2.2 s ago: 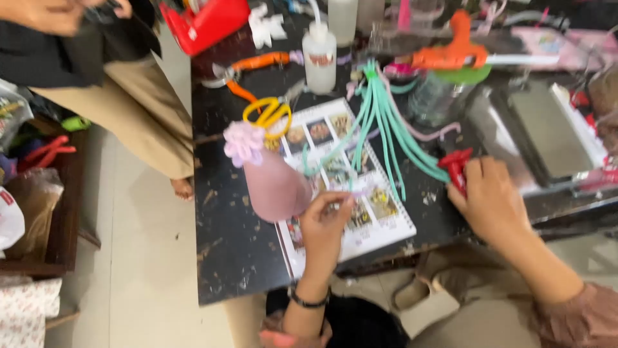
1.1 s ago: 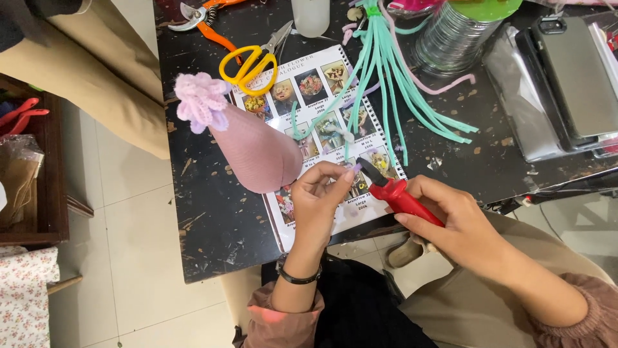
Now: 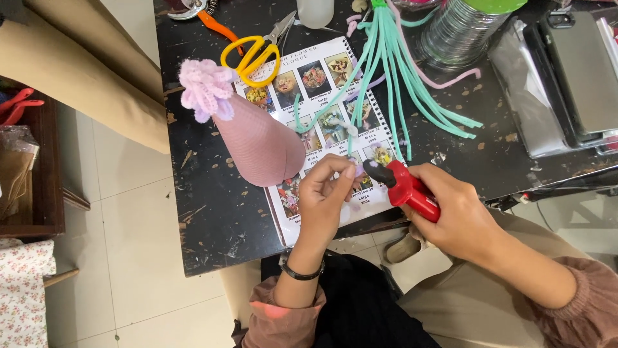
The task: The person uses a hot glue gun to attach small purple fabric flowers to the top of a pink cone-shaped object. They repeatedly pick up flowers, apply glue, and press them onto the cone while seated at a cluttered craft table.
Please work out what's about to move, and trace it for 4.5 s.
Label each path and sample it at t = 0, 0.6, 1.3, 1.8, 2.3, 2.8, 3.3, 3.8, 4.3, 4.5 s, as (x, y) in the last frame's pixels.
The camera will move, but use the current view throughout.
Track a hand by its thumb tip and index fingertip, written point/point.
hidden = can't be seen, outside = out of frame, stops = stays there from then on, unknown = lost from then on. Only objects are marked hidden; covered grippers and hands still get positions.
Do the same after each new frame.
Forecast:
red-handled pliers: (406, 189) (445, 131) stops
orange hot glue gun: outside outside outside outside outside (490, 69) (478, 69) (483, 64) (489, 38) outside
small purple pipe-cleaner petal: (356, 169) (350, 158) (366, 163) (357, 160) (377, 86) (373, 45) (374, 47) (373, 49) (377, 53) (380, 59)
left hand: (352, 167)/(360, 174) (341, 162)/(349, 170) (359, 166)/(360, 150) (358, 167)/(356, 152) (367, 106)/(359, 94) (368, 63)/(354, 51) (366, 66)/(354, 53) (369, 65)/(357, 55) (368, 71)/(358, 58) (370, 77)/(363, 62)
right hand: (400, 205)/(400, 179) (433, 155)/(454, 128) (431, 74)/(416, 69) outside outside (465, 94)/(476, 83) (451, 91)/(466, 89) (453, 86)/(472, 87) (478, 35)/(500, 27) outside

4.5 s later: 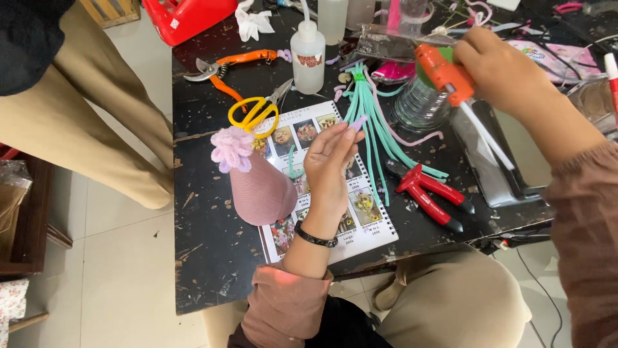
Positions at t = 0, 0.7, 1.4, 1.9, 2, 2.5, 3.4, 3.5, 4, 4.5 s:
small purple pipe-cleaner petal: (358, 123) (331, 221) (324, 301) (323, 289) (323, 290) (302, 264) (291, 209) (274, 166) (254, 154) (237, 152)
left hand: (351, 136)/(345, 124) (336, 226)/(339, 221) (333, 292)/(339, 268) (319, 283)/(321, 282) (318, 284)/(325, 284) (298, 268)/(321, 263) (276, 235)/(272, 237) (218, 200)/(209, 189) (212, 128)/(214, 118) (206, 126)/(210, 116)
right hand: (477, 70)/(464, 58) (343, 234)/(330, 218) (315, 307)/(315, 301) (317, 296)/(313, 291) (316, 295)/(314, 291) (298, 271)/(307, 274) (298, 215)/(297, 218) (288, 173)/(287, 175) (265, 157)/(264, 160) (246, 150)/(246, 156)

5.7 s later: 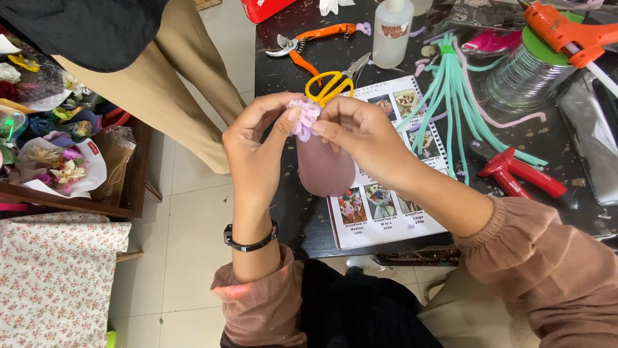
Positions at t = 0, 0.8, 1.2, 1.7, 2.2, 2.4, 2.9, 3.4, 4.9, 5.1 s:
left hand: (296, 109)/(299, 98) (296, 110)/(303, 102) (302, 110)/(304, 98) (306, 112)/(308, 99) (313, 112)/(318, 100) (312, 112)/(318, 100) (306, 115)/(314, 102) (306, 113)/(316, 101) (326, 149)/(317, 97) (322, 141)/(316, 96)
right hand: (314, 127)/(315, 131) (318, 128)/(322, 147) (316, 123)/(313, 143) (324, 122)/(316, 147) (325, 132)/(319, 154) (327, 134)/(319, 156) (332, 134)/(324, 137) (335, 131)/(327, 136) (323, 133)/(320, 149) (324, 133)/(319, 148)

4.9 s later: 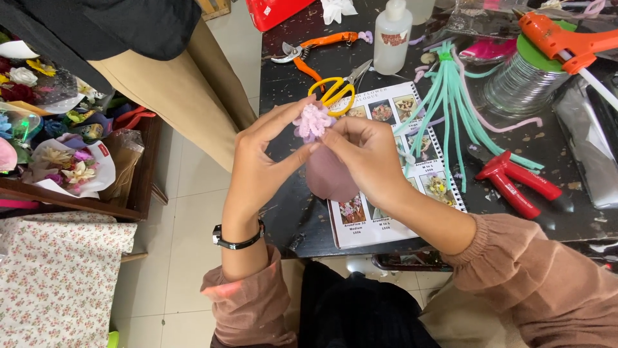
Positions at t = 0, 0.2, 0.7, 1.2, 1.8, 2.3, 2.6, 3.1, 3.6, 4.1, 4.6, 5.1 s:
small purple pipe-cleaner petal: hidden hidden hidden hidden hidden hidden hidden (413, 67) (430, 129) hidden hidden hidden
left hand: (323, 147)/(315, 97) (319, 138)/(313, 96) (310, 125)/(315, 95) (303, 117)/(314, 84) (266, 127)/(261, 78) (262, 106)/(263, 94) (263, 108)/(268, 98) (240, 157)/(248, 160) (431, 134)/(435, 129) (423, 138)/(425, 116) (413, 139)/(412, 120) (407, 141)/(416, 129)
right hand: (322, 132)/(319, 147) (322, 132)/(318, 146) (322, 135)/(314, 151) (327, 158)/(311, 165) (428, 81)/(419, 79) (422, 78)/(421, 51) (429, 52)/(427, 52) (417, 62)/(417, 52) (439, 137)/(447, 129) (453, 112)/(446, 103) (435, 110)/(430, 100) (426, 115)/(427, 114)

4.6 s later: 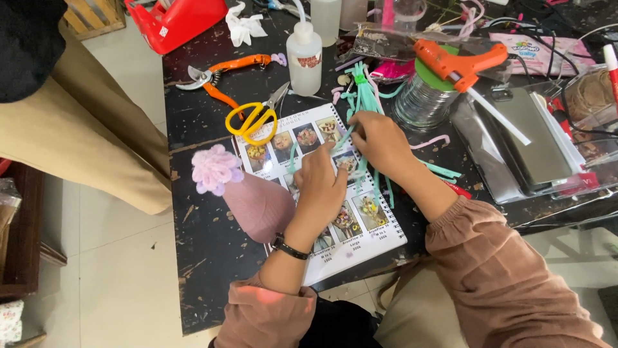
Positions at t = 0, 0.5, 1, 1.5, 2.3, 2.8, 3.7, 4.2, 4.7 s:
red-handled pliers: (456, 189) (456, 189) (456, 189) (422, 188) (416, 193) (404, 195) (407, 192) (407, 193) (400, 185)
small purple pipe-cleaner petal: hidden hidden (323, 140) (335, 141) (366, 153) (372, 160) (371, 167) (372, 169) (361, 158)
left hand: (341, 167)/(337, 147) (336, 168)/(342, 155) (328, 143)/(329, 142) (338, 149)/(337, 144) (361, 162)/(362, 157) (366, 168)/(365, 165) (366, 165)/(371, 173) (367, 169)/(371, 175) (352, 161)/(354, 167)
right hand: (356, 133)/(350, 123) (349, 137)/(349, 137) (328, 148)/(327, 149) (414, 192)/(433, 178) (424, 198)/(413, 205) (413, 207)/(417, 214) (408, 217)/(418, 192) (401, 213)/(401, 189) (400, 205)/(398, 188)

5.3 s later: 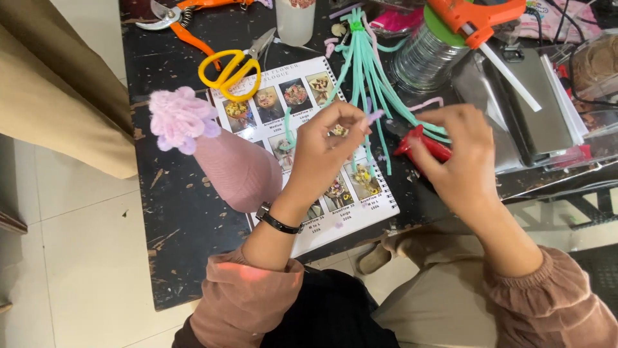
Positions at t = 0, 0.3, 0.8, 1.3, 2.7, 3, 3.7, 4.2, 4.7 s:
orange hot glue gun: (470, 16) (470, 16) (470, 16) (460, 22) (414, 143) (415, 143) (411, 142) (412, 140) (404, 138)
small purple pipe-cleaner petal: (375, 116) (390, 135) (364, 107) (349, 102) (335, 92) (342, 94) stops
left hand: (365, 123)/(368, 124) (383, 139)/(387, 139) (357, 116)/(359, 120) (345, 110)/(348, 104) (333, 99)/(334, 98) (341, 102)/(340, 99) stops
right hand: (410, 141)/(420, 118) (396, 127)/(392, 131) (493, 30)/(482, 60) (480, 47)/outside (394, 152)/(411, 145) (395, 154)/(409, 145) (396, 152)/(408, 144) (398, 149)/(410, 145) (418, 120)/(418, 129)

